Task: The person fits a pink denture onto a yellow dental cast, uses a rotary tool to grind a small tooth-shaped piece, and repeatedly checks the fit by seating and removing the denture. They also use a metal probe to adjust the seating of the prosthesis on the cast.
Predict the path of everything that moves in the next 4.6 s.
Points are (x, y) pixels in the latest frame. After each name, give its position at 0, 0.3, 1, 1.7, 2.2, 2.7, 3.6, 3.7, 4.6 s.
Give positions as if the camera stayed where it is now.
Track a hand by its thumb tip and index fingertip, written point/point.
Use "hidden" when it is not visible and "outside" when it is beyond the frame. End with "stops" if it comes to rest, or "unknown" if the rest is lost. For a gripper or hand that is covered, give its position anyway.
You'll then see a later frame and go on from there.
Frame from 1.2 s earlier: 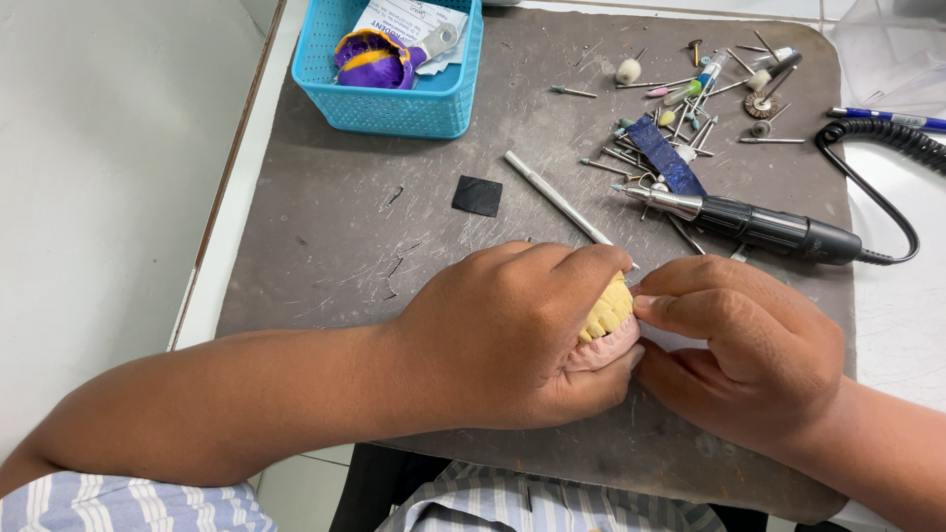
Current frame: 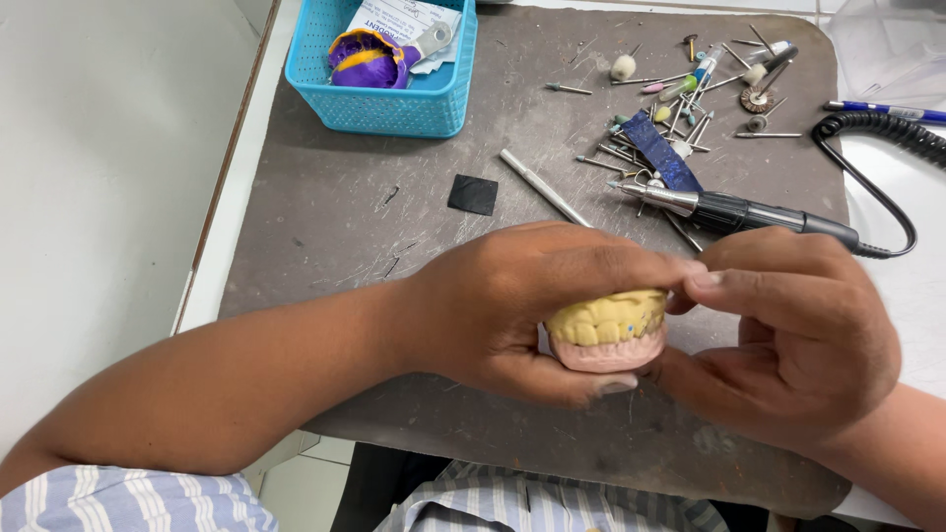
yellow dental cast: (606, 315) (636, 306) (645, 304) (642, 291) (625, 280) (601, 246) (747, 467) (743, 445) (763, 486)
pink denture model: (608, 352) (636, 344) (645, 335) (641, 333) (637, 321) (614, 288) (748, 500) (743, 479) (747, 521)
left hand: (624, 388)/(683, 276) (619, 397)/(682, 276) (632, 381)/(694, 268) (641, 391)/(677, 259) (638, 377)/(676, 250) (618, 311)/(646, 227) (740, 524)/(795, 473) (730, 497)/(785, 443) outside/(793, 453)
right hand: (640, 342)/(705, 260) (659, 355)/(747, 266) (655, 334)/(723, 265) (649, 364)/(700, 288) (638, 360)/(674, 280) (634, 325)/(649, 258) (757, 512)/(827, 456) (761, 505)/(826, 461) (766, 523)/(817, 530)

